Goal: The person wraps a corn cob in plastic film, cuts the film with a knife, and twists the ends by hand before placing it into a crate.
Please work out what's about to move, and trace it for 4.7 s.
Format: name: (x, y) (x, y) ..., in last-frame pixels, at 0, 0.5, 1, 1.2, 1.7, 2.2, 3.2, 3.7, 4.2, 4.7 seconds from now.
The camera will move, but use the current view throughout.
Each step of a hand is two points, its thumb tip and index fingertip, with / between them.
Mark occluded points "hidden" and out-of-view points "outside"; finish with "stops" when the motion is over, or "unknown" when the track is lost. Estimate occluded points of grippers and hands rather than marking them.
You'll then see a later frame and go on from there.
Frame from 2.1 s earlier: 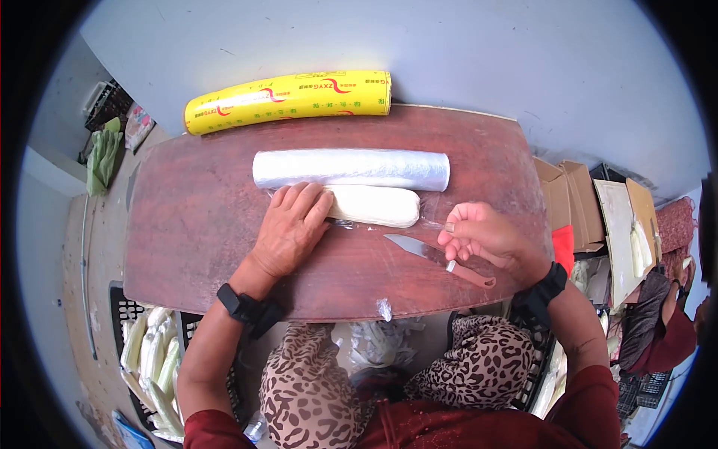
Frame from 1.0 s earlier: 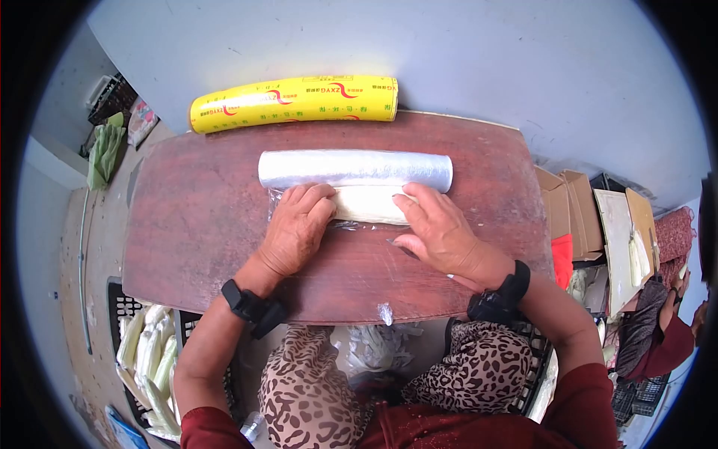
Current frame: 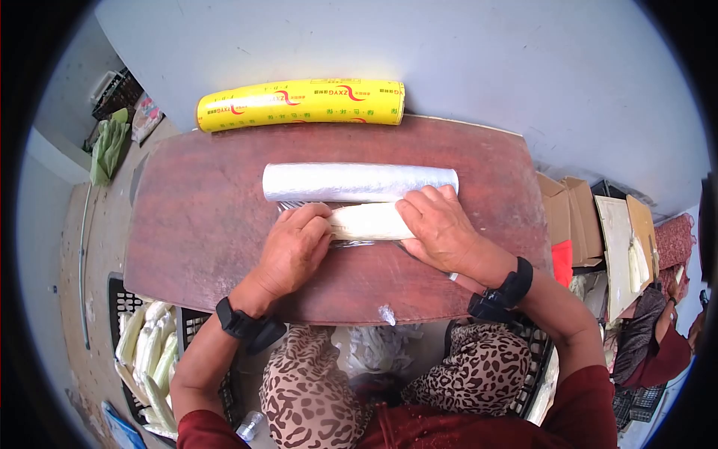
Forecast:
husked white corn cob: (366, 221) (361, 223) (361, 223) (362, 231) (360, 238) (368, 239) (369, 222) (362, 226) (374, 224) (367, 215)
clear plastic film roll: (360, 183) (360, 182) (360, 183) (360, 191) (363, 200) (363, 201) (368, 170) stops
left hand: (326, 236)/(324, 230) (278, 243)/(272, 235) (309, 251)/(307, 250) (305, 254)/(304, 257) (286, 243)/(278, 240) (345, 262)/(357, 228) (350, 239)/(355, 209) (346, 231)/(351, 216) (355, 241)/(364, 205) (360, 242)/(368, 198)
right hand: (409, 238)/(404, 216) (408, 240)/(400, 212) (409, 240)/(402, 214) (412, 249)/(404, 221) (413, 257)/(410, 234) (407, 255)/(408, 236) (396, 248)/(395, 203) (399, 233)/(397, 214) (400, 211)/(404, 215) (446, 192)/(451, 190)

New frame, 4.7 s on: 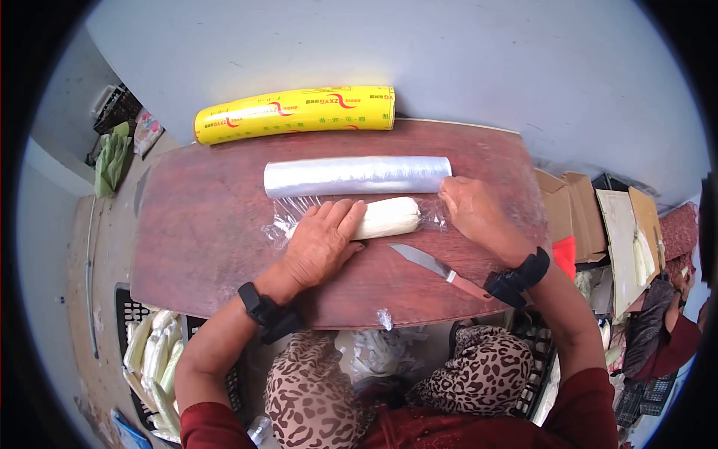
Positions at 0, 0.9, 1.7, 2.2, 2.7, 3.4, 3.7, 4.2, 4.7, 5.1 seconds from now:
husked white corn cob: (361, 221) (354, 220) (355, 244) (352, 243) (374, 233) (372, 233) (362, 231) stops
clear plastic film roll: (358, 175) (358, 175) (359, 200) (359, 198) (362, 197) (360, 179) stops
left hand: (356, 248)/(361, 204) (342, 245)/(329, 213) (321, 272)/(296, 252) (314, 265)/(322, 230) (367, 264)/(370, 217) (367, 256)/(371, 211) (350, 258)/(347, 218) (331, 268)/(309, 240) (258, 260)/(250, 238) (345, 263)/(339, 225)
right hand: (440, 194)/(445, 192) (393, 241)/(391, 196) (403, 259)/(404, 228) (404, 256)/(402, 223) (397, 245)/(405, 219) (391, 253)/(381, 213) (399, 253)/(389, 208) (401, 254)/(396, 219) stops

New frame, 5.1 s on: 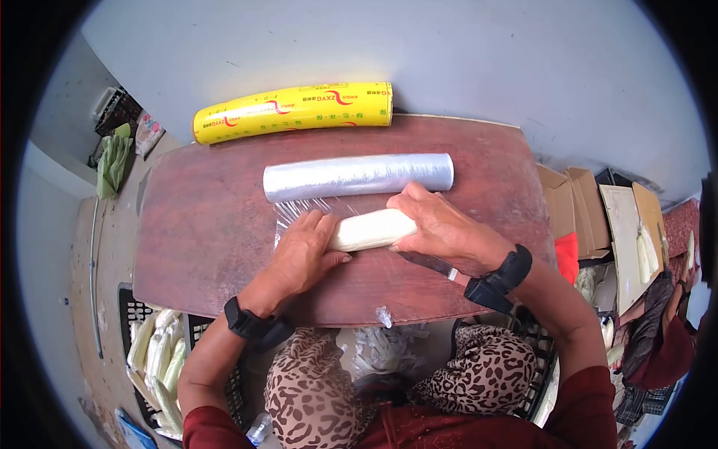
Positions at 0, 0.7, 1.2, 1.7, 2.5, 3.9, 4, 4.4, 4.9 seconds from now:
husked white corn cob: (357, 231) (376, 232) (379, 232) (377, 231) (353, 238) stops
knife with pink handle: (447, 271) (447, 271) (449, 272) (461, 283) (338, 210) (327, 206) (324, 210) (327, 215) (340, 209)
left hand: (343, 261)/(338, 223) (371, 258)/(375, 215) (372, 257)/(376, 218) (367, 258)/(375, 215) (268, 266)/(269, 242) (246, 224)/(253, 213) (253, 225)/(261, 215) (287, 234)/(284, 208) (288, 242)/(280, 211)
right hand: (398, 248)/(397, 213) (410, 215)/(407, 197) (474, 281)/(482, 263) (495, 288)/(494, 273) (378, 212)/(386, 209) (354, 210)/(355, 206) (352, 213)/(352, 209) (351, 216)/(355, 215) (359, 209)/(358, 210)

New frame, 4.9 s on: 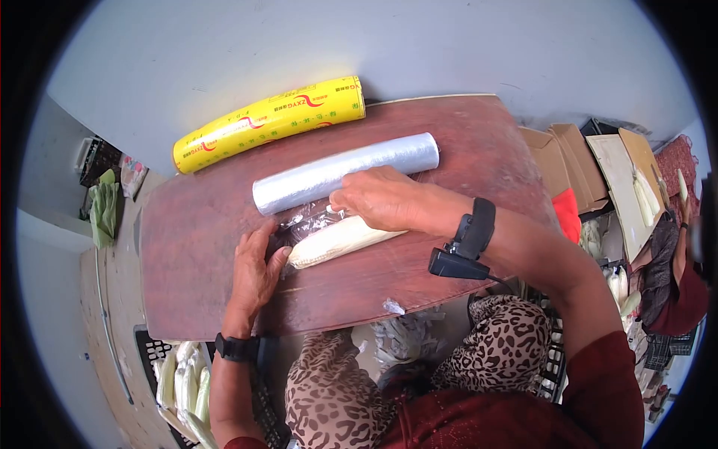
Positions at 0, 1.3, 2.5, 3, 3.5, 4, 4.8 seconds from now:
husked white corn cob: (348, 237) (348, 237) (364, 227) (364, 253) (367, 247) (365, 247) (362, 276)
knife with pink handle: (328, 210) (525, 190) (500, 194) stops
left hand: (286, 252)/(273, 224) (284, 248)/(279, 220) (369, 253)/(361, 211) (373, 277)/(370, 232) (375, 274)/(370, 227) (360, 277)/(358, 231) (359, 287)/(350, 279)
right hand: (347, 206)/(347, 207) (539, 199)/(534, 191) (378, 179)/(364, 147) (381, 180)/(366, 147) (376, 209)/(354, 179) (358, 187)/(337, 157) (356, 188)/(337, 158)

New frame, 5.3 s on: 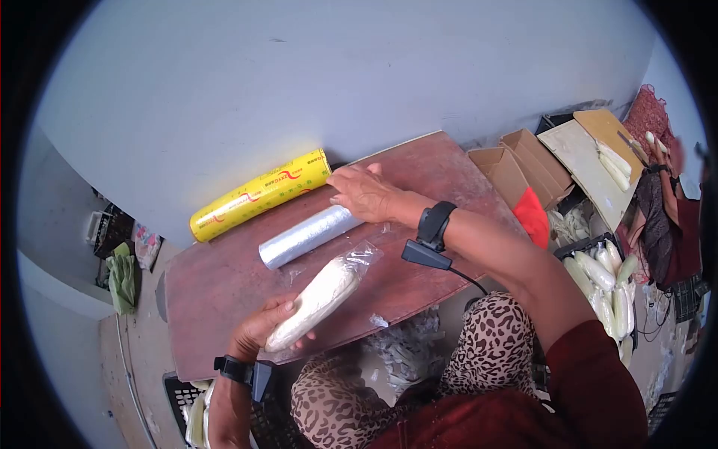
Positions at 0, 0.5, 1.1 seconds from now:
husked white corn cob: (314, 303) (312, 292) (346, 305)
clear plastic film roll: (325, 224) (284, 282) (284, 282)
left hand: (292, 303)/(315, 304) (267, 325)/(313, 302) (297, 387)/(368, 322)
right hand: (335, 206)/(327, 180) (405, 258)/(358, 189) (566, 247)/(436, 141)

